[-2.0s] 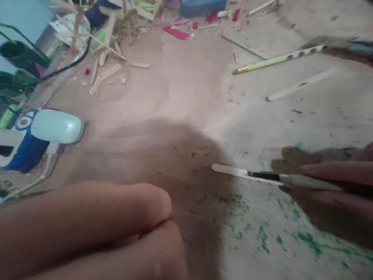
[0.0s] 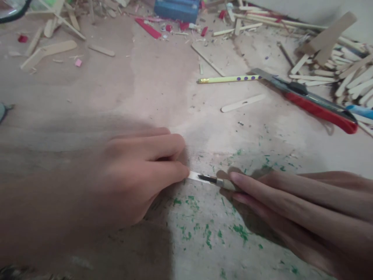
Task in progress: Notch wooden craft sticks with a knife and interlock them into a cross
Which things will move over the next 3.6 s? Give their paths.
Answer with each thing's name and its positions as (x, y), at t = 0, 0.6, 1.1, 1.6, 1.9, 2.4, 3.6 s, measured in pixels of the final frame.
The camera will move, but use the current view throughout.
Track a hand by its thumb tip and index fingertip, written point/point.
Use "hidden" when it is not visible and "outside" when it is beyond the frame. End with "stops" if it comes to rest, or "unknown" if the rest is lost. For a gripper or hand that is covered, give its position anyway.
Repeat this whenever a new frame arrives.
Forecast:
wooden-handled carving knife: (229, 185) (234, 185) (233, 186) (231, 187) (229, 188) (228, 184) (220, 181)
notched wooden craft stick: (202, 179) (202, 178) (204, 178) (204, 177) (201, 176) (199, 177) (193, 171)
left hand: (177, 160)/(175, 186) (175, 159)/(173, 186) (174, 160)/(176, 184) (175, 160)/(174, 184) (179, 160)/(181, 185) (185, 164)/(186, 181) (183, 162)/(185, 183)
right hand: (250, 194)/(228, 178) (247, 191)/(224, 183) (241, 186)/(218, 180) (247, 191)/(225, 181) (242, 196)/(227, 184) (234, 196)/(222, 175) (229, 186)/(221, 173)

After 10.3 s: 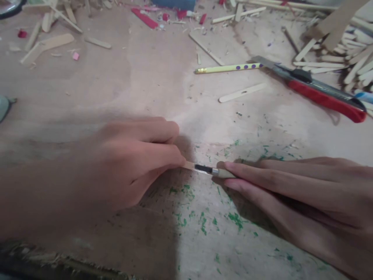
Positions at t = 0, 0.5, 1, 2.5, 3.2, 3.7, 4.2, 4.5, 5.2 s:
wooden-handled carving knife: (226, 173) (232, 166) (235, 172) (231, 177) hidden hidden (231, 173) (228, 177) (231, 174)
notched wooden craft stick: (201, 170) (202, 167) (203, 161) (204, 163) (203, 159) (203, 160) (204, 160) (203, 159) (194, 185)
left hand: (177, 153)/(179, 171) (183, 157)/(183, 175) (192, 168)/(180, 179) (180, 169)/(180, 178) (184, 169)/(187, 176) (184, 177)/(181, 174) (171, 175)/(183, 183) (180, 171)/(185, 183) (176, 164)/(177, 173)
right hand: (242, 177)/(220, 172) (240, 169)/(225, 157) (252, 179)/(233, 163) (251, 178)/(228, 165) unknown

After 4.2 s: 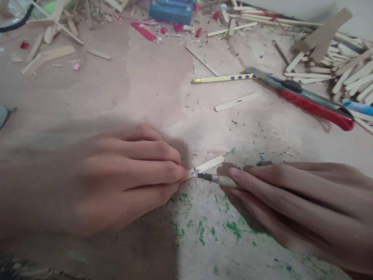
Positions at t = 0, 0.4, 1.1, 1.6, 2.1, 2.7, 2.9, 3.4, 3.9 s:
wooden-handled carving knife: (227, 181) (224, 185) (227, 182) (213, 183) (216, 186) stops
notched wooden craft stick: (200, 169) (200, 168) (190, 195) (192, 198) (192, 202) stops
left hand: (168, 184)/(180, 191) (176, 181)/(182, 191) (172, 173)/(174, 181) (171, 168)/(171, 185) (174, 170)/(175, 185) (174, 170)/(175, 184) (176, 169)/(174, 185) (172, 173)/(173, 184) (176, 172)/(171, 185)
right hand: (237, 182)/(224, 181) (238, 195)/(229, 185) (250, 185)/(221, 177) (223, 182)/(205, 182) (227, 182)/(209, 185) (228, 185)/(207, 186) (227, 185)/(207, 186) (230, 186)/(207, 185) (227, 190)/(207, 188)

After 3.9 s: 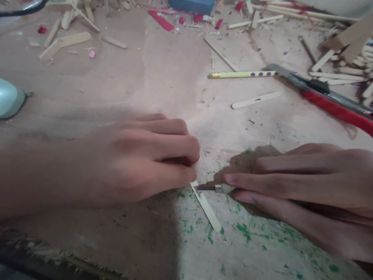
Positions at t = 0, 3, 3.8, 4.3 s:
wooden-handled carving knife: (228, 188) hidden hidden (238, 196)
left hand: (190, 168)/(182, 182) (185, 161)/(180, 186) (183, 163)/(190, 185) (188, 161)/(189, 185)

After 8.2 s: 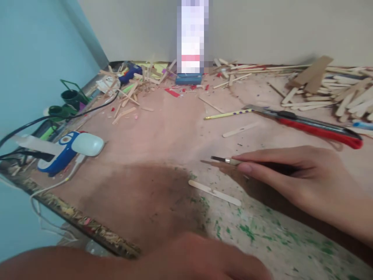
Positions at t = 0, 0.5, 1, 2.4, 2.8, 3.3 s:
wooden-handled carving knife: (238, 163) (241, 163) (254, 165) hidden hidden hidden
notched wooden craft stick: (214, 193) (212, 203) (202, 154) (195, 152) stops
notched wooden craft stick: (241, 129) (241, 129) (239, 134) (214, 156) stops
left hand: (210, 214)/(209, 197) (196, 182)/(199, 197) (208, 158)/(198, 164) (191, 154)/(194, 162) (193, 154)/(195, 160) (192, 154)/(196, 157)
right hand: (236, 162)/(229, 164) (244, 164)/(233, 162) (246, 131)/(251, 134) (208, 172)/(234, 191) (208, 171)/(239, 194) (209, 168)/(233, 193)

